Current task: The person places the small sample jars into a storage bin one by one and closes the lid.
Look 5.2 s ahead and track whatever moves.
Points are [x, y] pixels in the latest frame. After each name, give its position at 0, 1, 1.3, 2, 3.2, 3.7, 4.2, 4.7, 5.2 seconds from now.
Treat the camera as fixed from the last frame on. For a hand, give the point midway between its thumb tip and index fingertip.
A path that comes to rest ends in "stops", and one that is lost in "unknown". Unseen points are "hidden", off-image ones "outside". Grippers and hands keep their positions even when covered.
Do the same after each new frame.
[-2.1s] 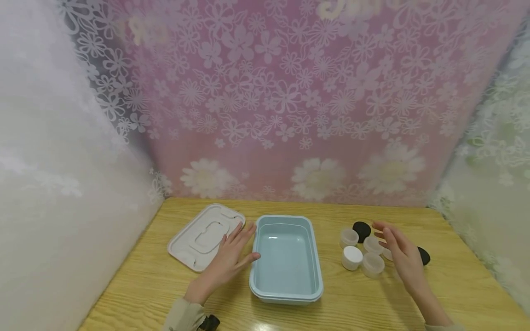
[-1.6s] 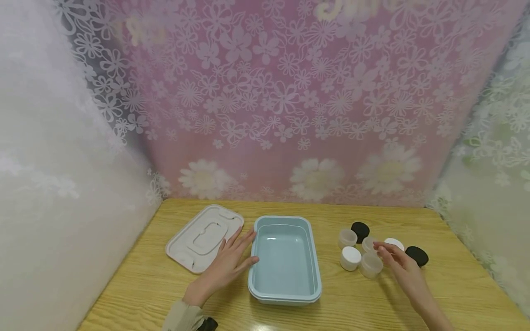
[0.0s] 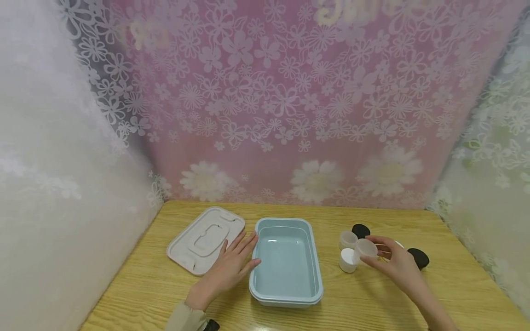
small translucent jar: [364, 252] [322, 234] [305, 237] [279, 256] [268, 284] stops
right hand: [367, 246] [325, 229] [308, 235] [281, 255] [270, 281] [274, 268] [302, 239] [336, 230] [349, 241]

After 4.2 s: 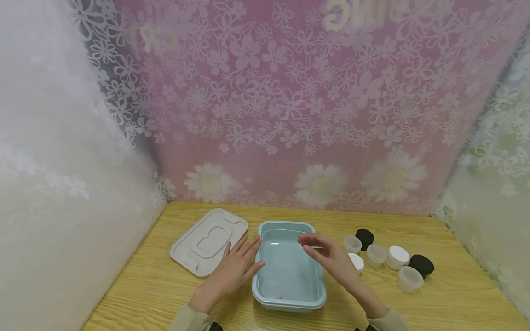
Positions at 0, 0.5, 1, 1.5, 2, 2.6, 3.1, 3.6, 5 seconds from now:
small white jar: [356, 263] [356, 263] [356, 263] [353, 266] [351, 267] [347, 250] [329, 241] [309, 239] [275, 267]
right hand: [306, 242] [340, 234] [353, 246] [354, 257] [355, 264] [350, 247] [333, 236] [313, 237] [280, 267]

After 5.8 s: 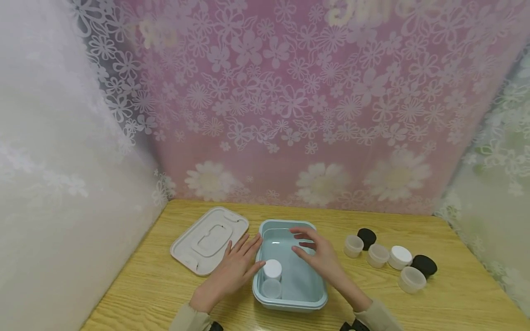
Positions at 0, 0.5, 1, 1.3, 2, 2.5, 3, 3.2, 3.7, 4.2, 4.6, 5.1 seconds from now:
small translucent jar: [412, 279] [412, 279] [412, 279] [412, 279] [411, 280] [408, 279] [403, 273] [397, 267] [376, 255] [354, 245] [333, 236] [307, 235]
right hand: [296, 239] [321, 231] [371, 234] [398, 240] [420, 263] [410, 271] [404, 265] [398, 261] [380, 251] [357, 240] [336, 232] [311, 232]

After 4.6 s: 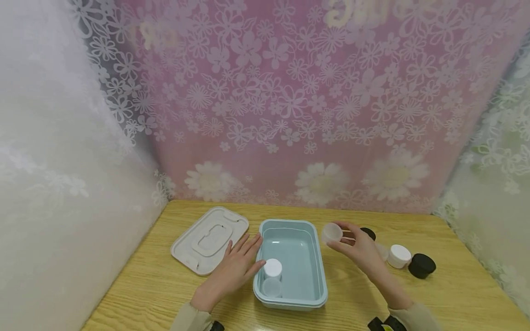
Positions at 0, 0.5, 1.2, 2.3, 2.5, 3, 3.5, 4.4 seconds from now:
small translucent jar: [332, 234] [307, 234] [287, 243] [274, 250] stops
right hand: [335, 231] [310, 232] [291, 242] [282, 250] [283, 250] [290, 234] [311, 225] [381, 228]

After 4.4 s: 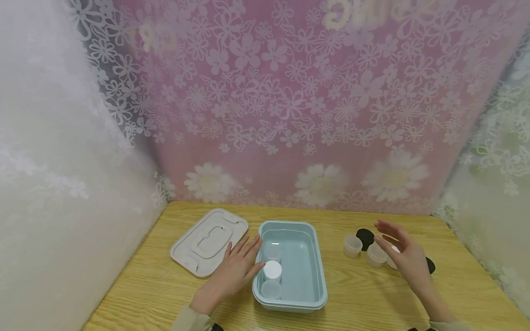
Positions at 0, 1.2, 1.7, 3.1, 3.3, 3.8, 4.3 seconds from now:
small black jar: [430, 266] [421, 267] [427, 257] [336, 219] [324, 218] [298, 223] [284, 234]
right hand: [381, 229] [425, 257] [432, 248] [341, 215] [328, 214] [302, 220] [288, 232]

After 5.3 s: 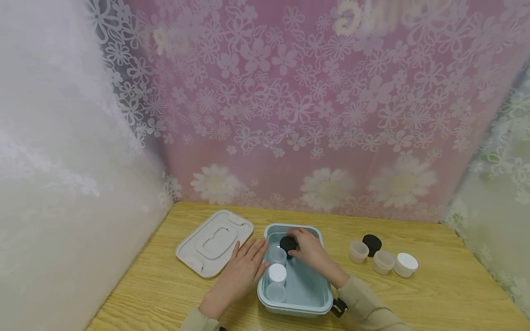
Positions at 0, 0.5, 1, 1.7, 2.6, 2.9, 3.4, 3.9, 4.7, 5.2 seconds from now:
small black jar: [288, 246] [287, 247] [282, 243] [277, 241] stops
small white jar: [406, 265] [406, 265] [406, 265] [406, 265] [406, 265] [406, 265] [406, 265] [406, 265] [406, 249] [375, 237]
right hand: [293, 242] [300, 243] [294, 242] [291, 242] [317, 226] [339, 227] [393, 228] [406, 247] [408, 244] [378, 233]

